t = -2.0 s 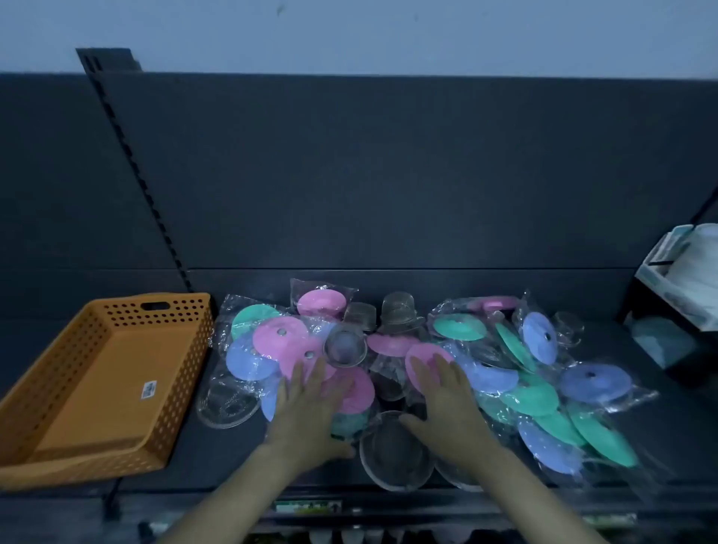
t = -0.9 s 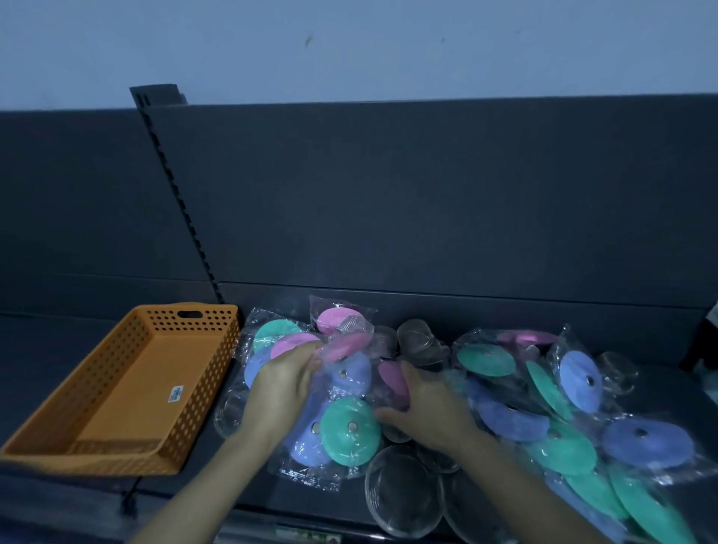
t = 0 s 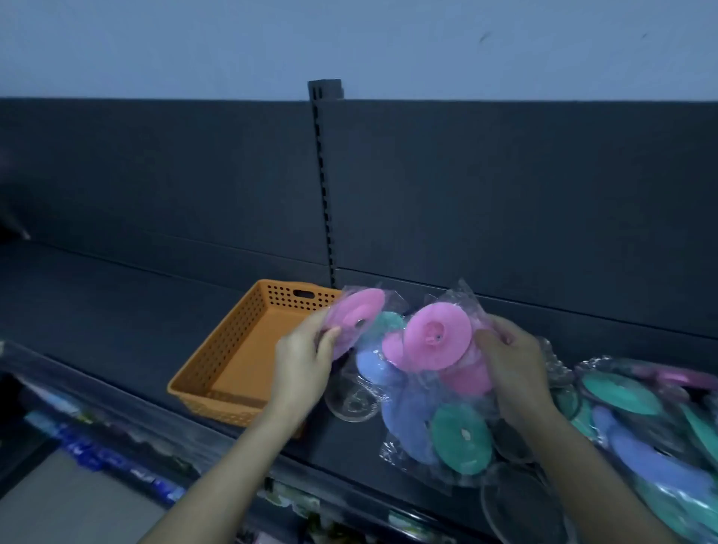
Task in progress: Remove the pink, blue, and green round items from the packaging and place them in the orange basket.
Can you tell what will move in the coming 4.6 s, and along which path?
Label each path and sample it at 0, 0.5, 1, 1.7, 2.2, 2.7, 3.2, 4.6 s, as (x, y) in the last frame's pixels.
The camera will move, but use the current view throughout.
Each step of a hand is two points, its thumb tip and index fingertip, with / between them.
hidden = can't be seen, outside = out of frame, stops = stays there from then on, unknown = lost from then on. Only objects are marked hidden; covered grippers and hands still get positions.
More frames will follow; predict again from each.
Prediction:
bunch of bagged pink discs: (355, 314) (273, 289) (310, 328) (298, 329) stops
bunch of bagged pink discs: (443, 342) (303, 316) (320, 333) stops
bagged pink and blue discs: (387, 353) (387, 353) (387, 353) (387, 353) (387, 353) (404, 331) (376, 302) (266, 322)
bagged green and blue discs: (460, 437) (460, 437) (460, 437) (460, 437) (460, 437) (441, 407) (448, 352) (269, 288)
left hand: (333, 329)/(340, 309) (250, 296)/(259, 280) (303, 330)/(316, 307) (366, 398)/(404, 352) (373, 382)/(405, 363) (361, 355)/(388, 329) (354, 299)/(362, 284) (246, 332)/(248, 295)
right hand: (478, 334)/(463, 324) (332, 289)/(332, 292) (325, 308)/(335, 312) (421, 413)/(439, 403) (379, 446)/(434, 397) (446, 439)/(451, 396) (456, 370)/(445, 355) (282, 288)/(280, 282)

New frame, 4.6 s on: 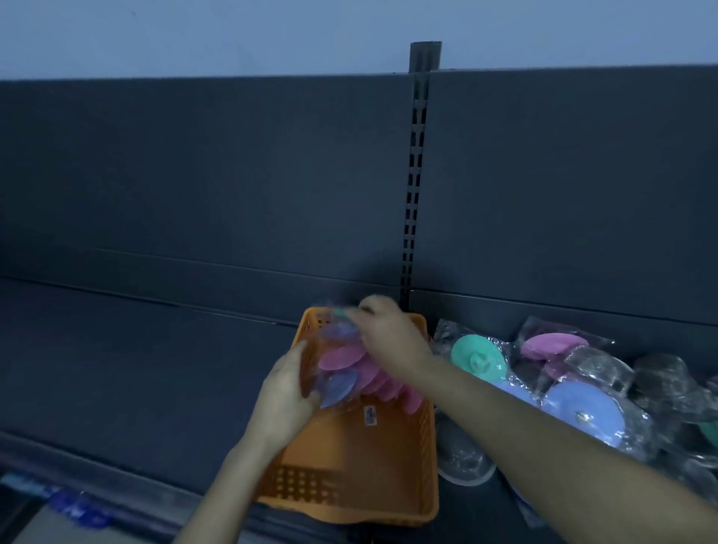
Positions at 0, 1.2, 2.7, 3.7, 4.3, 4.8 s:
bagged pink and blue discs: (339, 370) (342, 393) (342, 393) hidden hidden hidden
bagged green and blue discs: (340, 326) (365, 357) stops
bunch of bagged blue discs: (560, 463) (560, 463) (545, 441) (457, 350) (349, 356) (369, 426)
bagged pink and blue discs: (567, 381) (567, 381) (672, 392) (559, 360) (453, 369) (408, 432)
left hand: (321, 389)/(312, 338) (544, 471)/(533, 406) (536, 464)/(519, 402) (445, 328)/(433, 328) (338, 366)/(323, 371) (406, 470)/(379, 415)
right hand: (359, 327)/(350, 317) (580, 452)/(606, 410) (680, 413)/(691, 415) (566, 363)/(554, 346) (475, 361)/(478, 359) (413, 413)/(414, 368)

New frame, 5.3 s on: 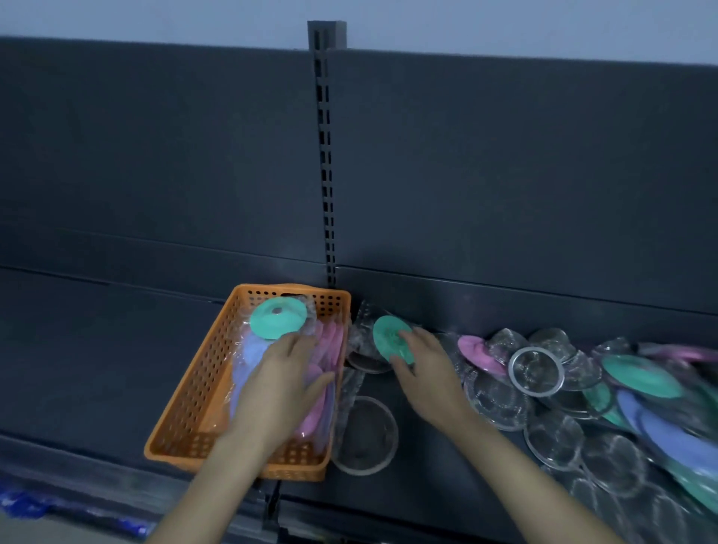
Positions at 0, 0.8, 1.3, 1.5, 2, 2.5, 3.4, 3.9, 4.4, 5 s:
bagged green disc: (393, 338) (399, 338) (412, 289) (366, 272) (254, 312) (248, 372) (281, 392) stops
bagged pink disc: (480, 353) (482, 347) (483, 313) (447, 308) (315, 328) (278, 375) (337, 383) stops
left hand: (336, 367)/(320, 327) (381, 359)/(407, 331) (387, 302)/(398, 289) (349, 278)/(350, 253) (224, 336)/(230, 314) (261, 392)/(261, 390) (379, 423)/(347, 353) (479, 394)/(460, 368) (589, 445)/(597, 428) outside
right hand: (397, 357)/(400, 333) (488, 357)/(478, 348) (501, 310)/(505, 309) (474, 303)/(475, 281) (345, 325)/(332, 294) (293, 381)/(297, 366) (392, 409)/(391, 375) (559, 412)/(550, 409) outside outside

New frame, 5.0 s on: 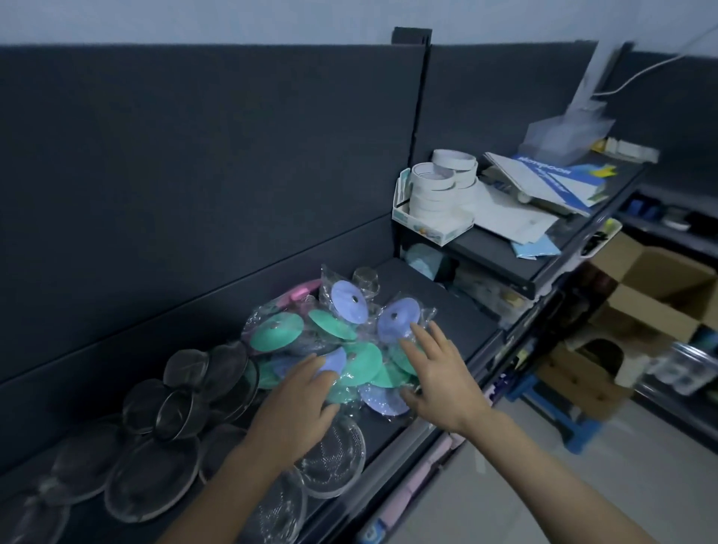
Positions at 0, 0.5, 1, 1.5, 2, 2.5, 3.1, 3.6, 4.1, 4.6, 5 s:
bunch of bagged blue and green discs: (370, 379) (370, 379) (370, 379) (363, 341) (268, 311) (221, 292) (223, 311) (224, 329) (222, 339) (139, 347) outside
bunch of bagged green and blue discs: (401, 331) (401, 331) (401, 331) (395, 302) (396, 314) (379, 271) (335, 310) (331, 310) (333, 296) (285, 299) (109, 382)
left hand: (337, 399)/(335, 372) (377, 395)/(398, 344) (369, 398)/(380, 357) (336, 360)/(355, 322) (265, 314)/(271, 306) (219, 297)/(223, 289) (220, 315)/(218, 308) (218, 334)/(222, 327) (217, 345)/(221, 337) (123, 361)/(138, 353) outside
right hand: (399, 387)/(400, 333) (422, 376)/(395, 311) (430, 367)/(402, 321) (429, 324)/(409, 316) (414, 318)/(423, 328) (399, 275)/(390, 263) (351, 324)/(340, 291) (335, 346)/(336, 298) (358, 321)/(346, 330) (308, 304)/(300, 289) (121, 399)/(101, 376)

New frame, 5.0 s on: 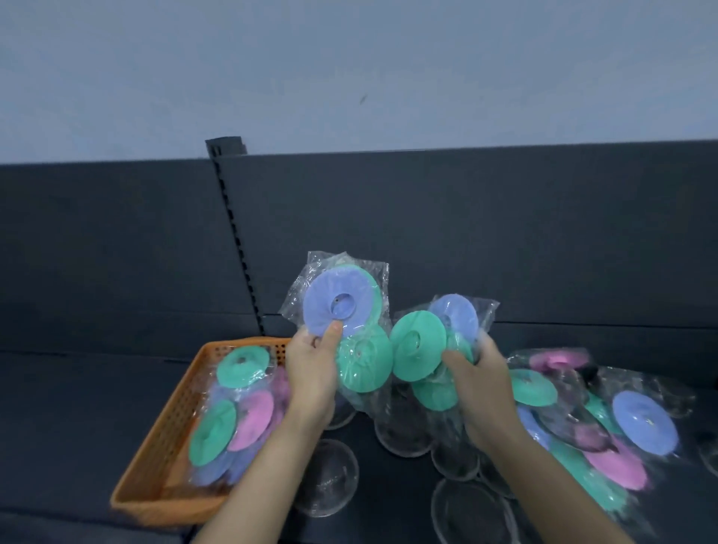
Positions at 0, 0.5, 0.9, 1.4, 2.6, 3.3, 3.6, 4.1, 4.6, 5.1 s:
bunch of bagged blue and green discs: (349, 320) (220, 314) (218, 381) (227, 371) (209, 424) stops
bunch of bagged green and blue discs: (433, 345) (316, 337) (292, 361) (291, 348) (254, 379) (248, 374) stops
left hand: (336, 321)/(341, 325) (204, 318)/(208, 336) (198, 388)/(192, 403) (209, 400)/(220, 349) (212, 409)/(192, 376) (298, 409)/(294, 370) (384, 406)/(383, 364) (521, 416)/(518, 365) (556, 419)/(558, 357) (538, 400)/(529, 379)
right hand: (445, 358)/(443, 338) (312, 345)/(311, 331) (288, 365)/(287, 351) (285, 353)/(280, 337) (264, 385)/(244, 351) (329, 395)/(334, 364) (428, 413)/(429, 394) (612, 431)/(600, 411) (625, 433)/(640, 395) (625, 472)/(628, 417)

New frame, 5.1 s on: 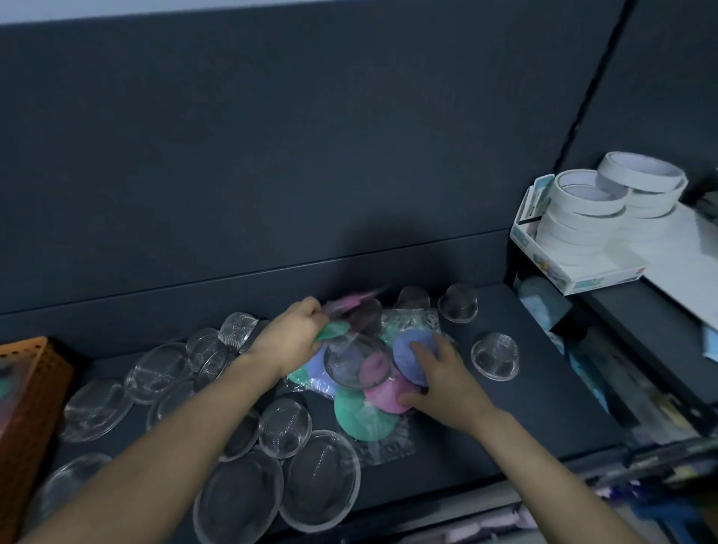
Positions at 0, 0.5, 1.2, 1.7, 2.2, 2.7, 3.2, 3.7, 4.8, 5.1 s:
bagged green and pink discs: (338, 320) (321, 308) (289, 332) (284, 333) (299, 334) (303, 338) (214, 338) outside outside outside
bagged green, pink and blue discs: (390, 389) (382, 386) (378, 377) (380, 387) (386, 387) (380, 353) (300, 330) (136, 347) outside outside
left hand: (326, 344)/(321, 322) (313, 321)/(309, 291) (264, 324)/(259, 325) (256, 324)/(256, 300) (274, 324)/(276, 301) (280, 328)/(278, 306) (182, 334)/(187, 319) outside outside outside
right hand: (399, 395)/(412, 337) (351, 423)/(389, 348) (359, 423)/(377, 351) (385, 434)/(386, 373) (403, 408)/(399, 370) (403, 367)/(396, 353) (318, 340)/(314, 328) (158, 359)/(144, 343) outside outside

